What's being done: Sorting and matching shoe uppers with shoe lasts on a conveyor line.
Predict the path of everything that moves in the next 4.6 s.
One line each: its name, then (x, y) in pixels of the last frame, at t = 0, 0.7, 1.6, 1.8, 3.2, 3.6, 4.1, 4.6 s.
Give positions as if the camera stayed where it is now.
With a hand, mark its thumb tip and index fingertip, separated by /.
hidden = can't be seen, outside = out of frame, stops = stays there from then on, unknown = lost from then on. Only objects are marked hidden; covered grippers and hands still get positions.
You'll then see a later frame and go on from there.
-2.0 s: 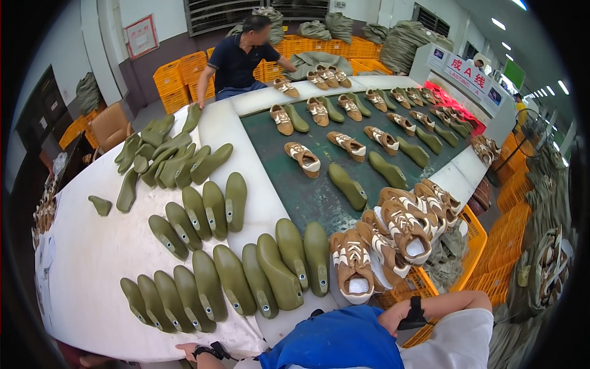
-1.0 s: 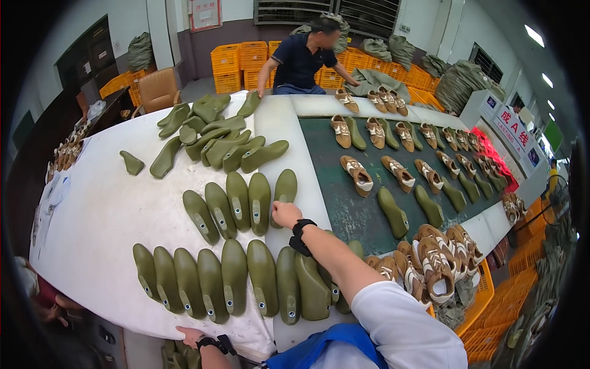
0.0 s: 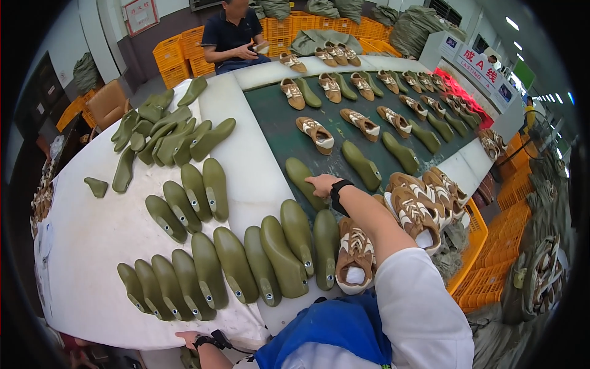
green shoe last: (302, 180) (322, 192) stops
brown and white shoe upper: (355, 256) (370, 255) (323, 258) (287, 281) (216, 325) outside (211, 345) (320, 224)
left hand: (172, 332)/(191, 340) (167, 325)/(188, 334) (178, 334)/(181, 338) (188, 334)/(172, 327) (249, 300)/(238, 291) (231, 342)/(225, 341) (248, 334)/(243, 336) (264, 280)/(253, 259)
right hand: (317, 195)/(307, 181) (361, 301)/(358, 291) (334, 287)/(340, 276) (316, 296)/(319, 283) (256, 299)/(238, 293) (236, 336)/(222, 334) (259, 328)/(243, 317) (330, 233)/(325, 222)

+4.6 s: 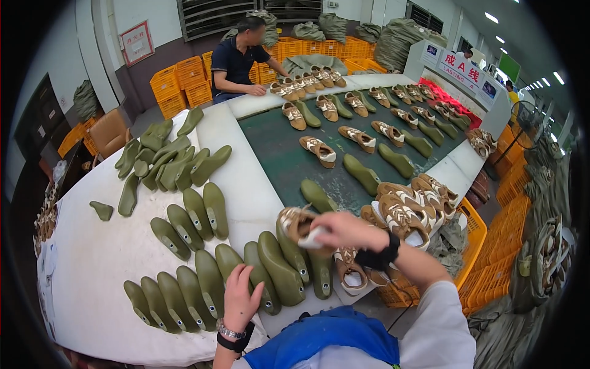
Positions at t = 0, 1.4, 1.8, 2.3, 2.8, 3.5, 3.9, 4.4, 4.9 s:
brown and white shoe upper: (304, 228) (289, 164) stops
left hand: (261, 286)/(250, 267) (236, 309)/(235, 308) (237, 308)/(227, 298) (245, 299)/(226, 282) (246, 298)/(226, 279) (211, 299)/(189, 290) (212, 297)/(189, 293) (301, 297)/(283, 271) (296, 290)/(280, 268)
right hand: (318, 239)/(313, 230) (318, 211)/(319, 204) (293, 229)/(285, 217) (307, 301)/(303, 290) (305, 296)/(307, 289) (312, 293)/(314, 288) (317, 291)/(317, 286) (318, 282)/(314, 269) (309, 274)/(295, 253)

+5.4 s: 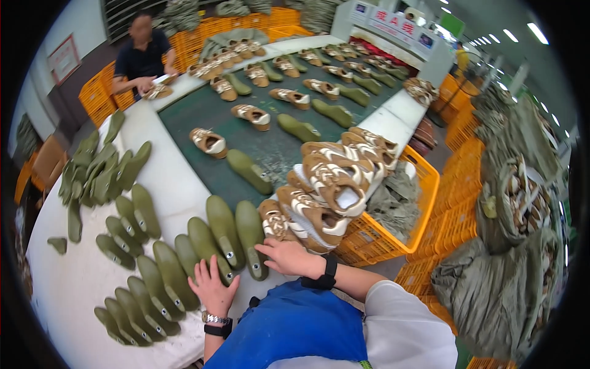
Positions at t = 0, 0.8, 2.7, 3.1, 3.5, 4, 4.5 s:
brown and white shoe upper: (334, 182) (330, 176) (172, 296) (167, 294) (165, 286) (129, 318) (130, 280)
brown and white shoe upper: hidden hidden (226, 176) (174, 189) (172, 214) (156, 257) (149, 262)
left hand: (237, 280)/(213, 258) (243, 275)/(218, 255) (182, 319)/(167, 304) (182, 315)/(167, 302) (181, 312)/(170, 298) (146, 338)/(130, 323) (161, 299)/(135, 290)
right hand: (269, 264)/(258, 247) (336, 208)/(330, 195) (250, 184)/(254, 183) (205, 186)/(204, 185) (199, 212)/(193, 203) (182, 227)/(158, 228) (171, 289)/(139, 276)

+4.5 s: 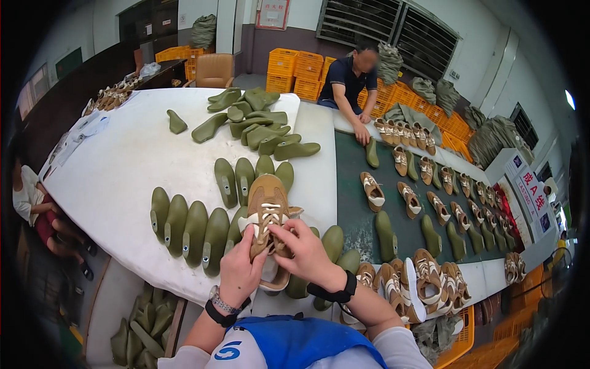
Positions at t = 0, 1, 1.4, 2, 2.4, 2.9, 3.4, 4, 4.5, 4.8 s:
brown and white shoe upper: (268, 221) (271, 263) (293, 245) (298, 237) (273, 208) (270, 207) stops
brown and white shoe upper: (269, 222) (279, 220) (279, 220) (266, 223) (241, 209) (251, 214) (260, 243) (279, 240) (272, 253) (258, 240)
left hand: (263, 252)/(249, 227) (254, 267)/(253, 254) (281, 266)/(277, 250) (262, 249)/(255, 230) (248, 251)/(243, 244) (265, 271)/(259, 258) (250, 255)/(249, 249) (255, 254)/(261, 239) (268, 283)/(278, 282) (237, 242)/(239, 225)
right hand: (278, 255)/(273, 226) (301, 288)/(300, 266) (310, 293)/(312, 280) (303, 267)/(308, 260) (284, 255)/(285, 234) (257, 250)/(272, 210) (285, 254)/(283, 228) (293, 265)/(286, 255) (307, 247)/(319, 232) (301, 263)/(299, 247)

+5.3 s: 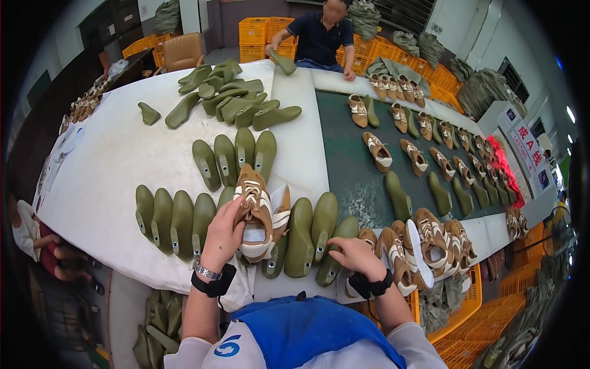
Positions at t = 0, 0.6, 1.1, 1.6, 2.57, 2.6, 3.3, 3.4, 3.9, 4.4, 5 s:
green shoe last: (339, 244) (339, 244) (339, 244) (339, 244) (339, 244) (339, 244) (339, 244) (339, 244) (351, 183) (364, 185) (364, 185)
brown and white shoe upper: (254, 214) (215, 205) (215, 196) stops
brown and white shoe upper: (280, 208) (264, 216) (247, 206) (275, 235) (288, 235) (288, 236) (282, 238) (281, 239) (279, 236) (290, 219) (336, 147)
left hand: (237, 221)/(242, 199) (196, 216)/(196, 203) (271, 241)/(247, 210) (284, 252)/(266, 225) (276, 260)/(287, 252) (275, 260)/(286, 253) (266, 249)/(269, 236) (263, 250)/(265, 235) (258, 252)/(258, 233) (264, 228)/(267, 213) (278, 245)/(278, 231)
right hand: (331, 254)/(329, 244) (266, 229)/(273, 206) (265, 270)/(261, 260) (303, 250)/(296, 230) (313, 238)/(317, 226) (312, 238)/(316, 225) (323, 277)/(327, 272) (342, 261)/(343, 260) (354, 206)/(351, 205) (307, 223)/(303, 214) (337, 164)/(337, 159)

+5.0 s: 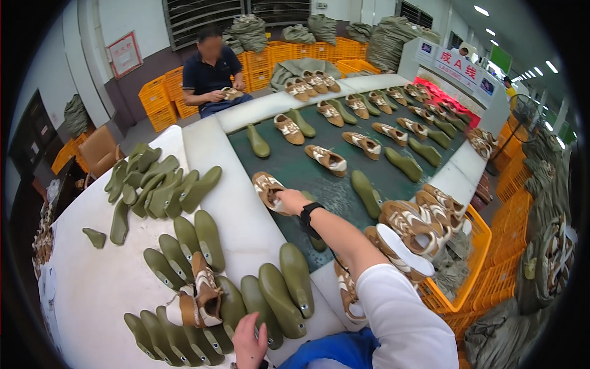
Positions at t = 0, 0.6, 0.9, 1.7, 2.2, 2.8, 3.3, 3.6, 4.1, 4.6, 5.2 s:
green shoe last: (313, 231) (311, 215) (308, 216) (322, 216) stops
brown and white shoe upper: (206, 288) (206, 288) (206, 288) (206, 288) (207, 293) (296, 275) (326, 292) stops
brown and white shoe upper: (184, 308) (184, 308) (184, 308) (161, 311) (246, 282) (365, 269) (368, 279) stops
left hand: (264, 327)/(257, 315) (273, 328)/(267, 318) (261, 339)/(253, 328) (190, 337)/(153, 337) (221, 328)/(194, 318) (292, 327)/(266, 300) (307, 330)/(288, 306) (334, 351)/(323, 335) outside (262, 360)/(254, 350) outside
right hand: (281, 206)/(279, 201) (312, 230)/(319, 223) (316, 229)/(314, 212) (249, 329)/(234, 312) (260, 298)/(250, 272) (386, 277)/(381, 252) (387, 307)/(389, 288) (390, 331)/(377, 321) (376, 346)/(359, 344) (291, 313)/(288, 290) (234, 353)/(214, 338)

